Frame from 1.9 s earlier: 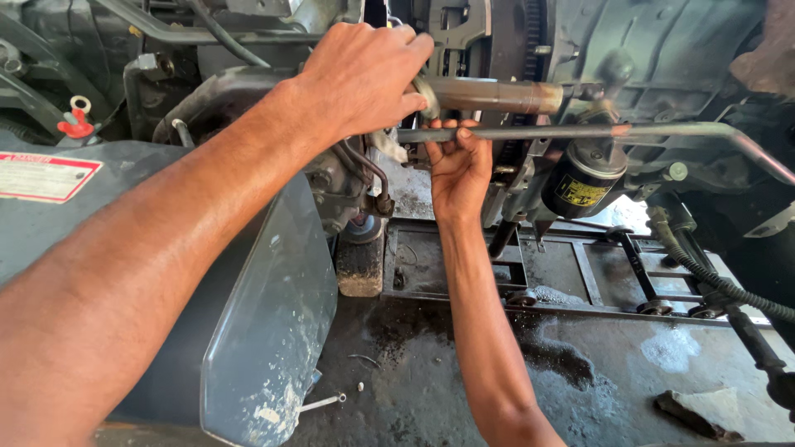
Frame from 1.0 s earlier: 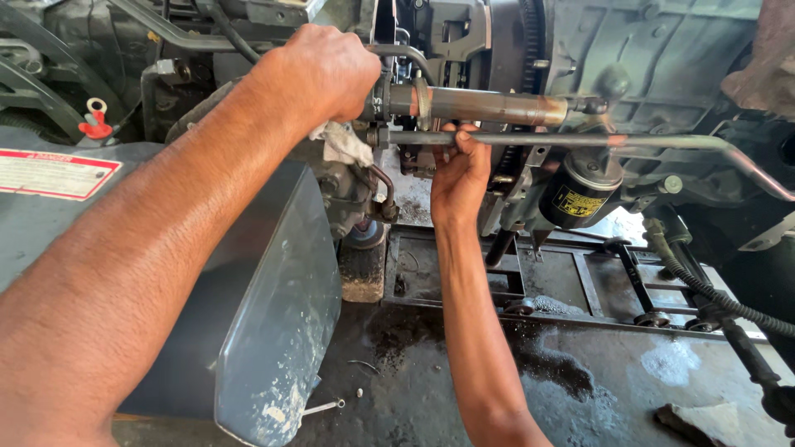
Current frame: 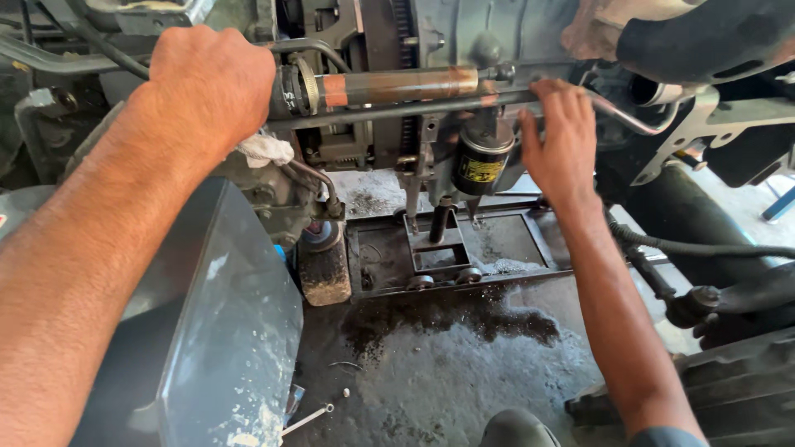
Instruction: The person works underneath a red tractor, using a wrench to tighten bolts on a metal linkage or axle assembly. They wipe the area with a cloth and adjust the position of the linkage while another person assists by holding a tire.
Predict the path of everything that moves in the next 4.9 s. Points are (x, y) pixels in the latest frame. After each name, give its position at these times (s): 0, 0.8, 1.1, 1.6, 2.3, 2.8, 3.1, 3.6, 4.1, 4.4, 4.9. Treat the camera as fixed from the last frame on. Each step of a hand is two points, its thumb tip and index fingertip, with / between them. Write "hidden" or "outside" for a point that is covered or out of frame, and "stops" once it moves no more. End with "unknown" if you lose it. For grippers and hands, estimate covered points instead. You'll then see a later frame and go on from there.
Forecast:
dirty white cloth rag: (265, 149) (210, 152) (209, 148) (217, 150) (228, 155) (240, 161) (213, 152) (158, 171) (152, 160) (146, 152) (167, 121)
left hand: (243, 95)/(242, 89) (215, 120)/(205, 97) (219, 129)/(204, 92) (234, 130)/(227, 91) (229, 124)/(220, 74) (217, 91)/(213, 86) (201, 95)/(203, 85) (131, 127)/(123, 103) (167, 134)/(119, 108) (134, 123)/(98, 95) (136, 86)/(106, 77)
right hand: (524, 114)/(534, 88) (544, 131)/(536, 106) (547, 132)/(537, 105) (549, 135)/(538, 105) (542, 133)/(535, 104) (536, 305)/(506, 288) (519, 279)/(481, 258) (294, 160)/(265, 125) (278, 147)/(255, 109) (275, 139)/(270, 118) (266, 139)/(274, 125)

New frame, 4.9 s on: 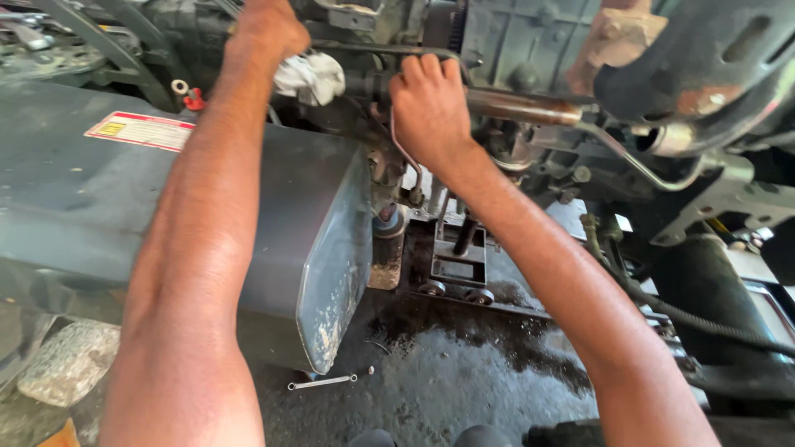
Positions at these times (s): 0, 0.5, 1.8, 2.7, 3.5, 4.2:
dirty white cloth rag: (311, 77) (305, 106) (267, 95) (272, 101) hidden hidden
left hand: (300, 46)/(280, 35) (298, 55)/(284, 49) (270, 45)/(271, 26) (294, 47)/(299, 41) (279, 35)/(266, 17) (288, 79)/(275, 22)
right hand: (392, 103)/(400, 93) (343, 81)/(335, 44) (295, 45)/(305, 5) (299, 59)/(309, 10) (312, 60)/(317, 30) (323, 60)/(321, 21)

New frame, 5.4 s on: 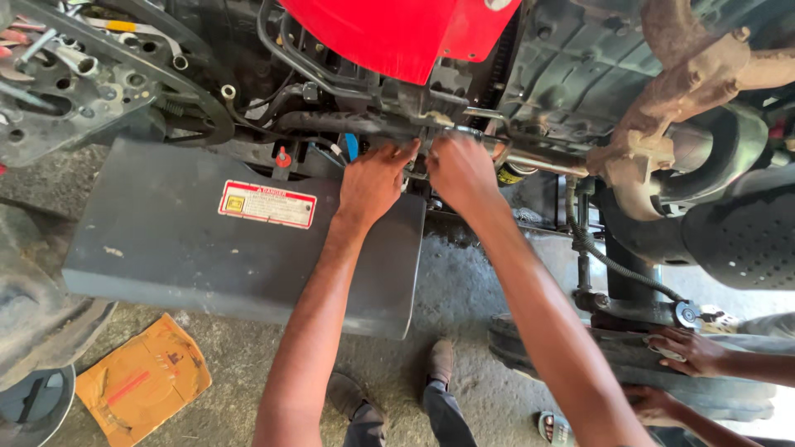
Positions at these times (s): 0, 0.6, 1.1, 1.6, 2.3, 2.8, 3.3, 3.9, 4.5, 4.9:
dirty white cloth rag: hidden (390, 168) (391, 172) (387, 198) (394, 228) (307, 210) (382, 211) (481, 212) (504, 332) (516, 400)
thin curved grey hose: hidden hidden hidden (381, 133) (359, 177) (306, 149) (342, 135) stops
left hand: (398, 171)/(415, 141) (392, 122)/(392, 129) (386, 131)/(383, 146) (385, 159)/(393, 145) (377, 176)/(385, 181) (314, 150)/(300, 161) (311, 129)/(298, 120) (473, 212)/(491, 194) (470, 227)/(473, 214) (508, 369)/(516, 349)
right hand: (431, 161)/(435, 138) (410, 164)/(406, 130) (407, 151)/(404, 130) (401, 157)/(404, 144) (442, 165)/(436, 172) (377, 191)/(373, 192) (396, 175)/(390, 164) (485, 226)/(474, 213) (607, 268)/(606, 256) (533, 364)/(523, 354)

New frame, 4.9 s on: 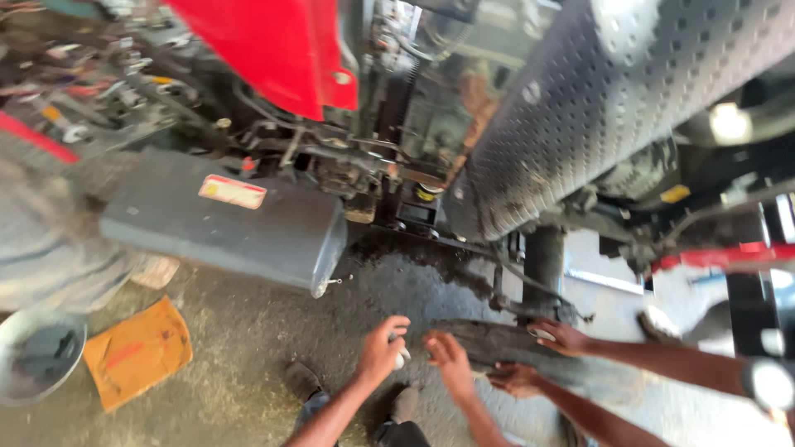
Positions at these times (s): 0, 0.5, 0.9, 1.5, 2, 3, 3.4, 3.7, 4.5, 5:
dirty white cloth rag: (400, 358) hidden hidden hidden hidden hidden hidden (332, 245) hidden hidden
left hand: (396, 332)/(404, 315) (328, 220)/(326, 197) (329, 211)/(324, 190) (326, 204)/(322, 185) (327, 203)/(324, 185) (321, 201)/(319, 183) (332, 208)/(328, 192) (319, 223)/(320, 217) outside outside
right hand: (432, 338)/(429, 331) (351, 194)/(351, 170) (344, 167)/(350, 143) (356, 164)/(353, 140) (362, 165)/(358, 138) (355, 164)/(348, 139) (360, 175)/(358, 143) (335, 260)/(337, 242) outside outside

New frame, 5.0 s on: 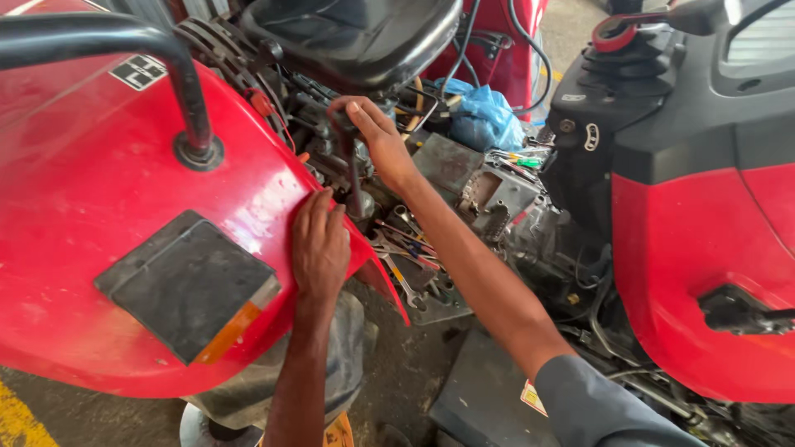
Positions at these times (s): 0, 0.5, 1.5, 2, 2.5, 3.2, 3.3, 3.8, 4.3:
dirty white cloth rag: hidden (362, 266) hidden hidden (381, 95) (384, 92) (383, 86) (378, 79) (381, 76)
gear lever with black knob: (349, 159) (289, 126) stops
long thin black lever: (466, 37) (466, 37) (466, 37) (466, 37) (444, 11) (486, 11) (484, 7) (476, 11) (467, 19)
left hand: (337, 220)/(337, 203) (358, 247)/(366, 230) (402, 115)/(406, 90) (391, 52)/(392, 50) (388, 64)/(392, 61) (396, 59)/(401, 58) (394, 60)/(398, 58) (389, 53)/(395, 55) (392, 51)/(396, 55)
right hand: (356, 103)/(338, 108) (473, 307)/(460, 306) (450, 223)/(441, 212) (431, 71)/(439, 54) outside outside outside outside outside

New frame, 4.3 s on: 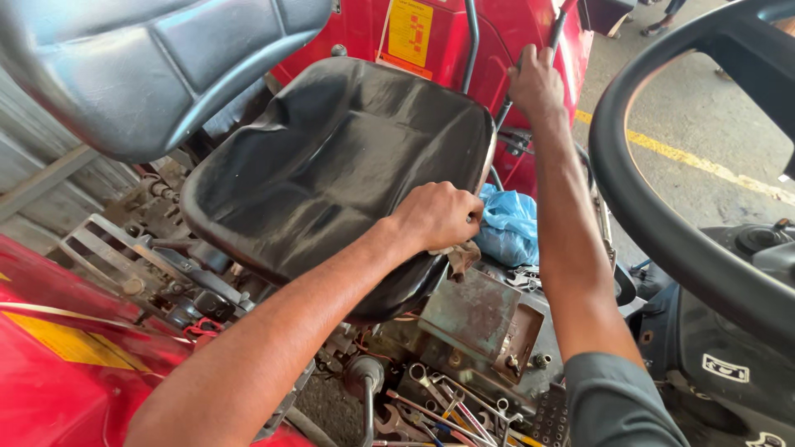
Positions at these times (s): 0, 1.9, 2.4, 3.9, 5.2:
dirty white cloth rag: (460, 256) hidden outside outside outside
right hand: (508, 70)/(526, 58) (637, 445)/(588, 401) outside outside outside

